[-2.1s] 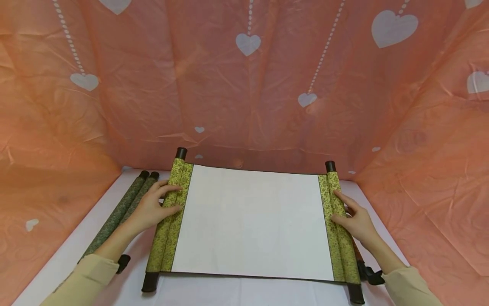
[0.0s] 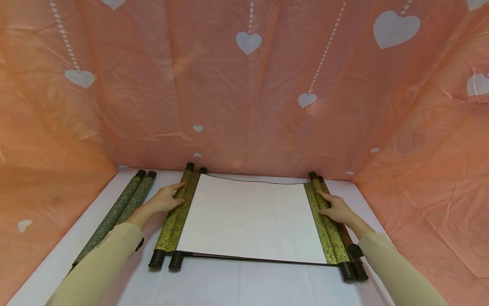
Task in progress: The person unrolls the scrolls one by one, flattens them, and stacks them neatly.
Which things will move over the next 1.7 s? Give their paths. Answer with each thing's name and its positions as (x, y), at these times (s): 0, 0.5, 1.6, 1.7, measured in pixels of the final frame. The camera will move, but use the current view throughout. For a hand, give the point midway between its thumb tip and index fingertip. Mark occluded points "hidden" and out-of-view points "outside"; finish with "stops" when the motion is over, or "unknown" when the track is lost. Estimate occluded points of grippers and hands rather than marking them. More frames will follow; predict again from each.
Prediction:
right hand: (315, 201) (314, 202) (302, 199) (294, 196)

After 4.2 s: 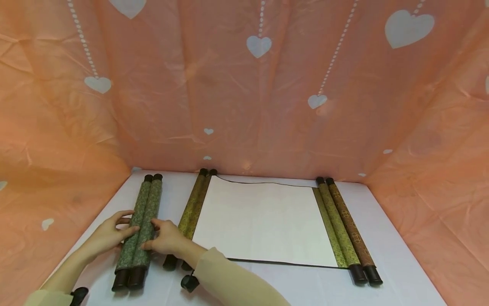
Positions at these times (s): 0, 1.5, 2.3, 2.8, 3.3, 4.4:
dark green patterned scroll: (142, 224) (241, 208) (254, 212) stops
left hand: (134, 218) (233, 205) (243, 208) (245, 210) (237, 205) (229, 199)
right hand: (141, 232) (241, 207) (263, 214) (262, 211) (269, 210) (277, 203)

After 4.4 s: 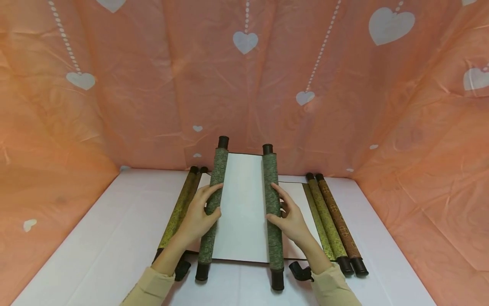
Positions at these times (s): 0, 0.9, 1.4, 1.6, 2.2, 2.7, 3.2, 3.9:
left hand: (219, 196) (214, 195) (206, 192) (204, 192) (203, 191) (198, 191) (201, 193) (192, 191)
right hand: (267, 199) (274, 196) (280, 194) (283, 195) (283, 194) (291, 193) (289, 194) (301, 194)

